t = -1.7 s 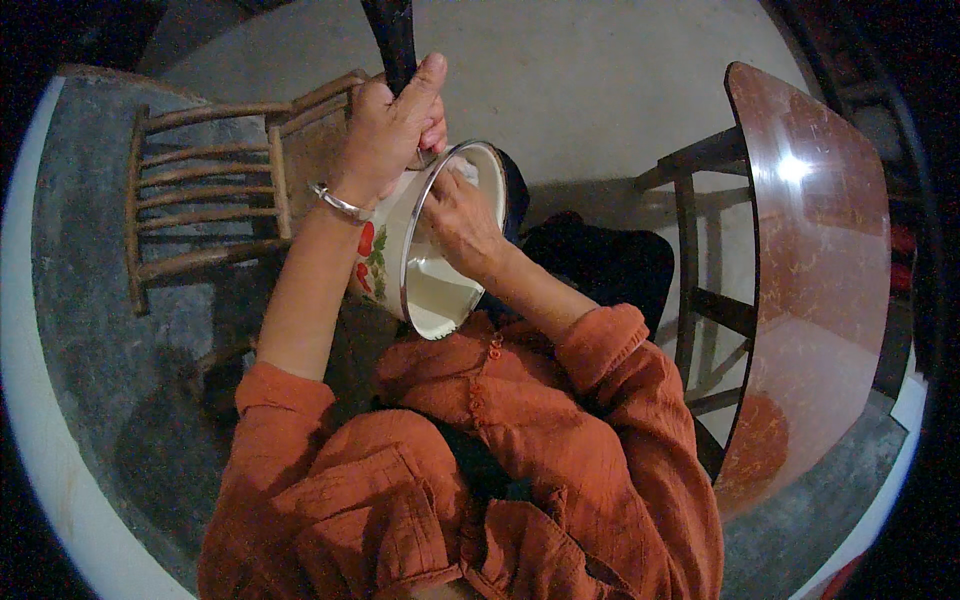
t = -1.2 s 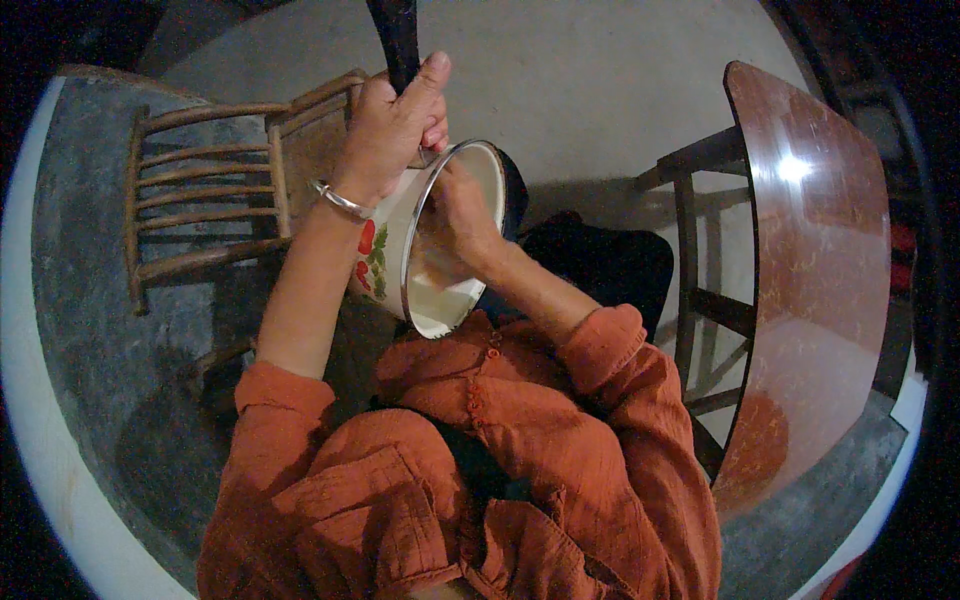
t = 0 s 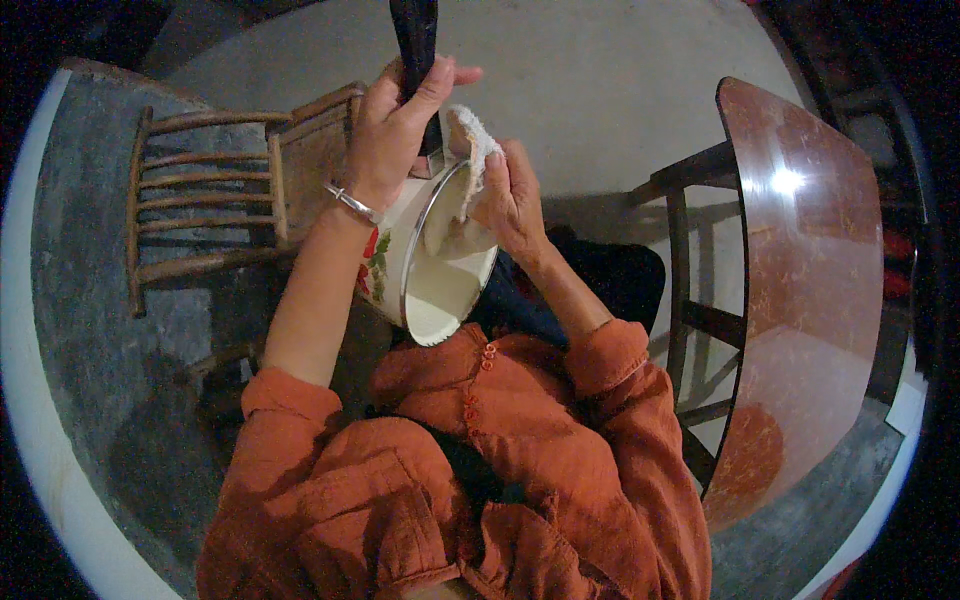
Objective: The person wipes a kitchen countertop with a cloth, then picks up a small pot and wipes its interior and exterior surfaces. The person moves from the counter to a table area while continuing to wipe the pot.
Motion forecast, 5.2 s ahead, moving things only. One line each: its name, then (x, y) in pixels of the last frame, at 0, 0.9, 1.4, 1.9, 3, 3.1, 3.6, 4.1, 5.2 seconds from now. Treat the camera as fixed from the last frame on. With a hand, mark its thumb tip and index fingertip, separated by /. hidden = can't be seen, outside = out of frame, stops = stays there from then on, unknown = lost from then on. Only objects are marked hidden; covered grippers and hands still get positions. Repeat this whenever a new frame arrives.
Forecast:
white enamel pot with vegetable print and black handle: (425, 255) (457, 210) (450, 215) (463, 190) (473, 134) (484, 132) (495, 151) (478, 181) (501, 203)
white and orange cloth: (473, 157) (539, 148) (525, 161) (538, 132) (485, 222) (488, 245) (636, 149) (510, 160) (550, 123)
left hand: (440, 61)/(466, 72) (326, 123)/(347, 169) (306, 261)/(327, 273) (367, 309)/(381, 265) (455, 268)/(450, 260) (461, 260)/(449, 239) (452, 266)/(435, 241) (461, 282)/(452, 260) (439, 303)/(425, 273)
right hand: (488, 161)/(480, 165) (519, 161)/(519, 142) (511, 173)/(522, 158) (526, 146)/(539, 131) (490, 191)/(480, 194) (488, 191)/(472, 194) (677, 105)/(656, 99) (493, 182)/(484, 135) (563, 121)/(553, 132)

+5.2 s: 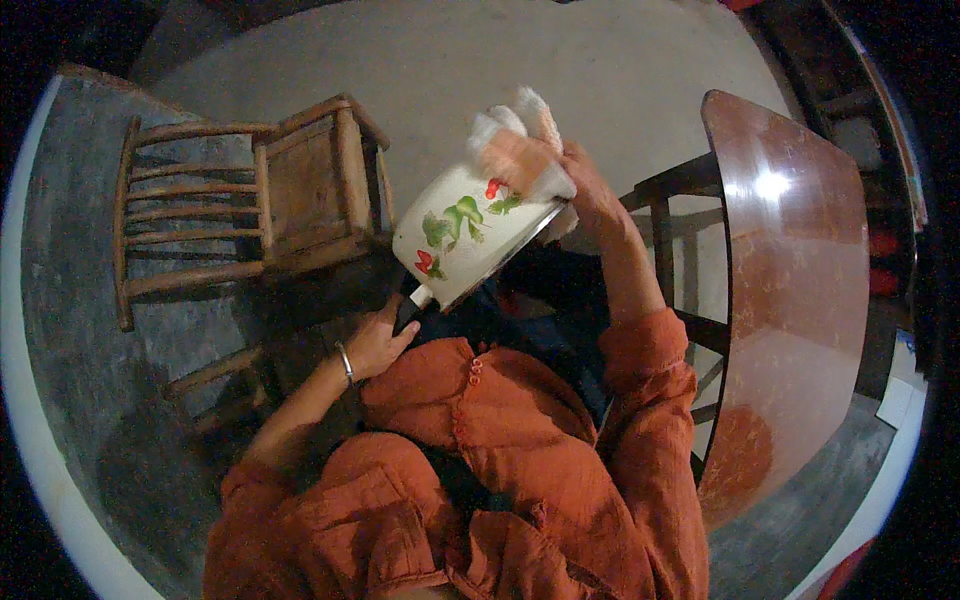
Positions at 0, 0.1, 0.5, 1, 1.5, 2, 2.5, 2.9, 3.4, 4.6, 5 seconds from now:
white enamel pot with vegetable print and black handle: (474, 228) (456, 243) (460, 238) (460, 239) (466, 244) (468, 237) (467, 239) (481, 220) (475, 235) (491, 250) (468, 242)
white and orange cloth: (519, 150) (463, 169) (458, 209) (469, 174) (456, 199) (451, 201) (454, 193) (554, 149) (485, 175) (503, 143) (456, 224)
left hand: (414, 328)/(401, 297) (414, 328)/(405, 302) (419, 332)/(416, 308) (417, 330)/(407, 300) (418, 325)/(411, 300) (422, 325)/(409, 292) (421, 325)/(412, 302) (428, 308)/(416, 270) (431, 298)/(428, 269) (433, 335)/(444, 326) (413, 318)/(402, 344)
right hand: (531, 149)/(523, 158) (481, 187)/(495, 143) (454, 254)/(439, 201) (477, 212)/(487, 153) (477, 225)/(468, 177) (467, 239)/(461, 191) (492, 202)/(489, 162) (562, 169)/(547, 155) (528, 179)/(517, 153) (520, 161)/(507, 149) (450, 309)/(427, 282)

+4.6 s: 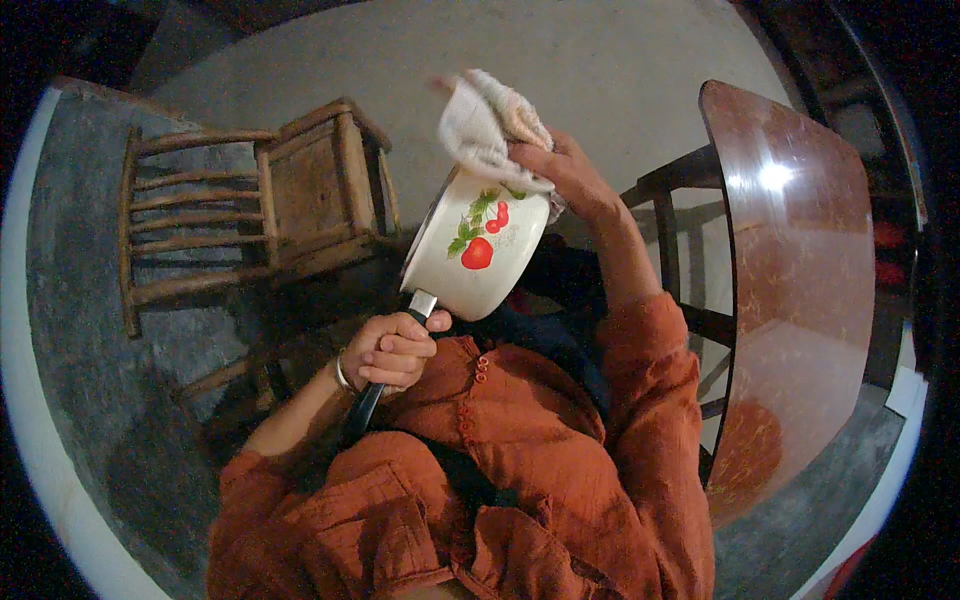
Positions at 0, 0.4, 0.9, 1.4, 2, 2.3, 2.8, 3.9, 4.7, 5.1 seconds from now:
white enamel pot with vegetable print and black handle: (478, 242) (456, 234) (471, 234) (460, 240) (458, 227) (459, 242) (451, 245) (474, 236) stops
white and orange cloth: (492, 130) (441, 215) (507, 133) (437, 203) (443, 210) (432, 180) (504, 152) (508, 122) (478, 130) (454, 195)
left hand: (418, 330)/(429, 322) (398, 313)/(388, 340) (418, 329)/(428, 323) (412, 308)/(399, 327) (389, 298)/(388, 338) (406, 315)/(412, 319) (402, 351)/(409, 347) (401, 317)/(423, 330) (420, 320)/(414, 291) (432, 292)/(433, 261)
right hand: (508, 149)/(497, 137) (436, 304)/(409, 275) (510, 140)/(501, 141) (463, 246)/(442, 202) (436, 294)/(416, 274) (459, 207)/(454, 154) (506, 169)/(481, 182) (514, 168)/(505, 153) (496, 172)/(493, 145) (445, 291)/(432, 261)

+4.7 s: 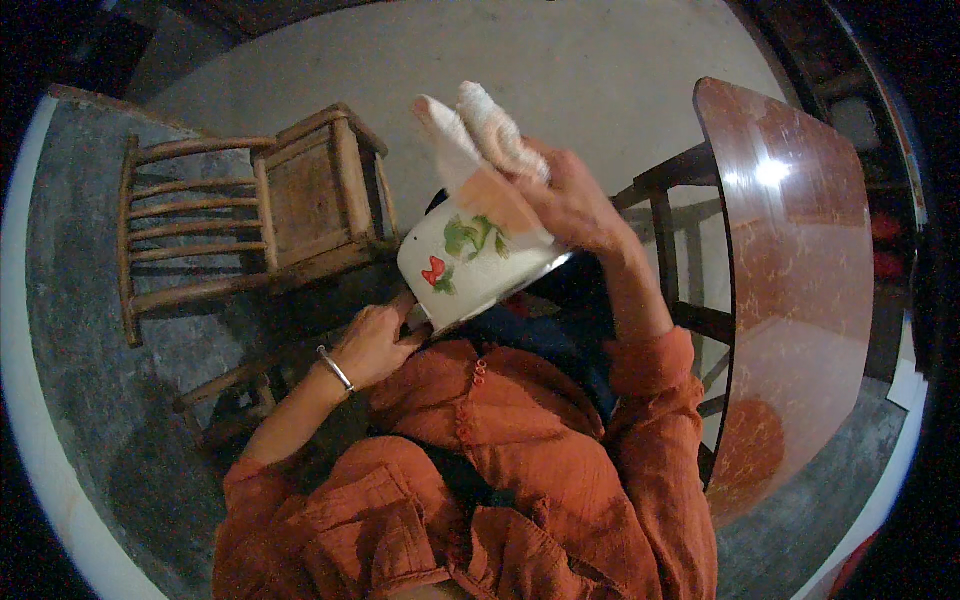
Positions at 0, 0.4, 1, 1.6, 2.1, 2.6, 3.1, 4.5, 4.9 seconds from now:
white enamel pot with vegetable print and black handle: (480, 255) (480, 252) (479, 250) (468, 237) (456, 255) (466, 244) (465, 235) (434, 213) (460, 226)
white and orange cloth: (480, 145) (458, 212) (452, 200) (515, 135) (446, 185) (439, 202) (488, 126) (540, 156) (443, 235)
left hand: (424, 334)/(418, 305) (436, 305)/(436, 274) (447, 330)/(444, 283) (438, 334)/(440, 309) (437, 330)/(437, 299) (442, 330)/(441, 300) (439, 331)/(440, 303) (412, 312)/(407, 297) (396, 311)/(405, 331)
right hand: (499, 188)/(495, 160) (451, 309)/(437, 280) (446, 283)/(441, 251) (516, 165)/(518, 158) (462, 242)/(466, 173) (456, 275)/(442, 228) (516, 145)/(507, 152) (531, 173)/(509, 173) (453, 316)/(444, 284)

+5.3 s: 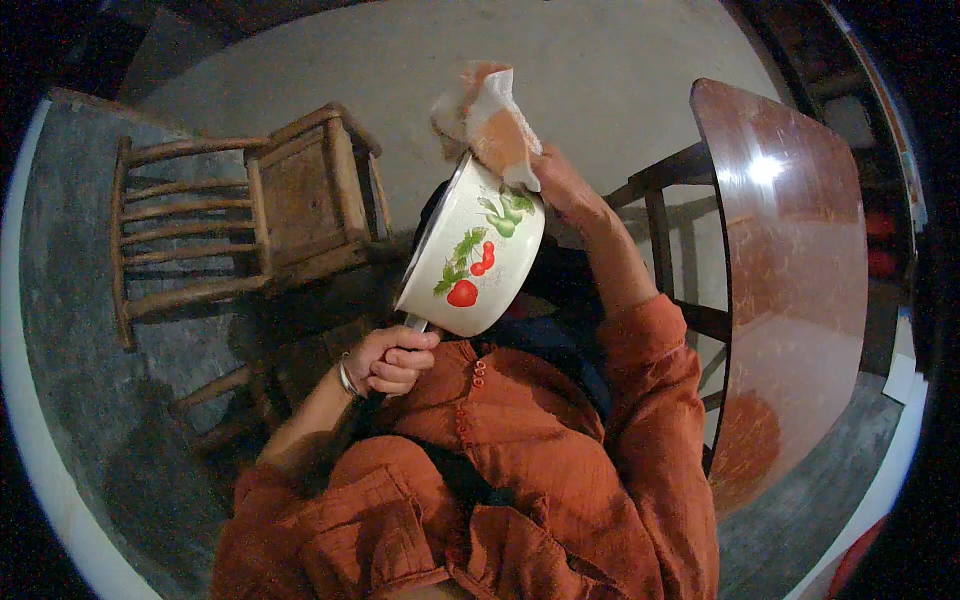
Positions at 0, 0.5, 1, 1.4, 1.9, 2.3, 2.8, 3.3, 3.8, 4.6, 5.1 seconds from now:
white enamel pot with vegetable print and black handle: (471, 247) (464, 251) (482, 255) (477, 259) (457, 270) (457, 258) (459, 269) (445, 268) (457, 276) (468, 265) (463, 286)
white and orange cloth: (490, 123) (440, 221) (523, 160) (454, 227) (445, 188) (472, 152) (493, 166) (448, 173) (484, 164) (497, 184) (440, 236)
left hand: (424, 332)/(407, 342) (408, 312)/(417, 321) (434, 339)/(418, 349) (415, 311)/(424, 330) (429, 322)/(429, 331) (426, 338)/(426, 314) (427, 338)/(432, 313) (413, 344)/(421, 328) (428, 352)/(433, 332) (431, 343)/(436, 320) (432, 332)/(436, 305)
right hand: (503, 156)/(494, 154) (450, 306)/(424, 274) (518, 175)/(508, 173) (458, 317)/(446, 290) (460, 242)/(457, 200) (484, 184)/(476, 171) (487, 210)/(481, 187) (477, 185)/(465, 173) (483, 213)/(476, 184) (492, 193)/(475, 190) (470, 309)/(455, 249)

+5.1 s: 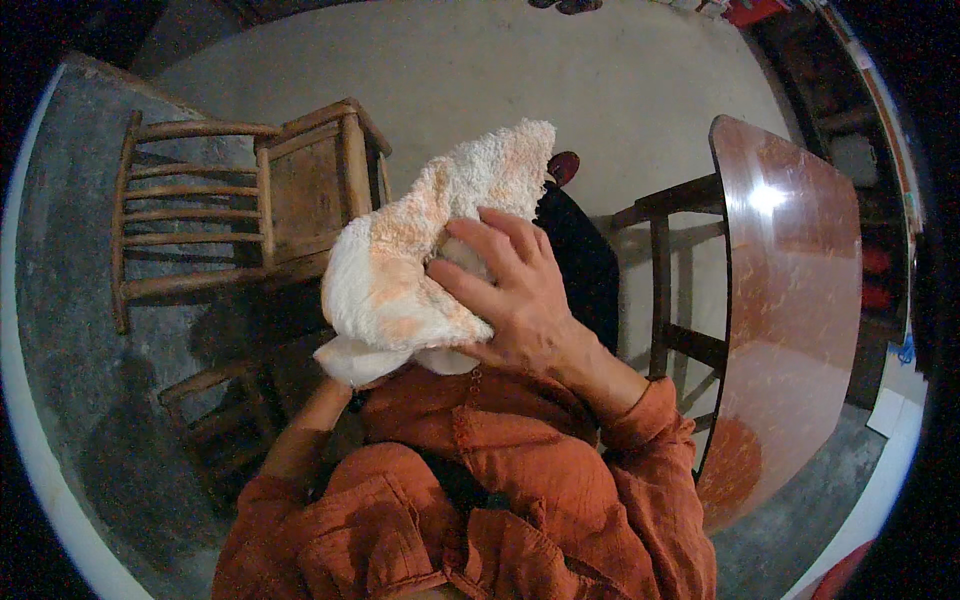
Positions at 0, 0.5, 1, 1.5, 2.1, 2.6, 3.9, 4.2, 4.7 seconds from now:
white enamel pot with vegetable print and black handle: (453, 300) (463, 280) (463, 276) (462, 271) (461, 259) (462, 275) (465, 282) (468, 256) (486, 246)
white and orange cloth: (427, 247) (501, 188) (453, 246) (477, 155) (517, 187) (449, 206) (452, 230) (500, 147) (558, 159)
left hand: (419, 347)/(424, 318) (418, 356)/(423, 334) (413, 355)/(417, 332) (424, 358)/(429, 337) (434, 342)/(435, 327) (432, 338)/(432, 325) (424, 345)/(422, 330) (421, 330)/(410, 323) (418, 317)/(409, 300)
right hand: (456, 328)/(443, 262) (497, 203)/(474, 197) (455, 332)/(451, 282) (491, 194)/(478, 186) (490, 258)/(498, 213) (472, 252)/(476, 196) (478, 289)/(471, 236) (515, 181)/(498, 177) (577, 182)/(537, 175)

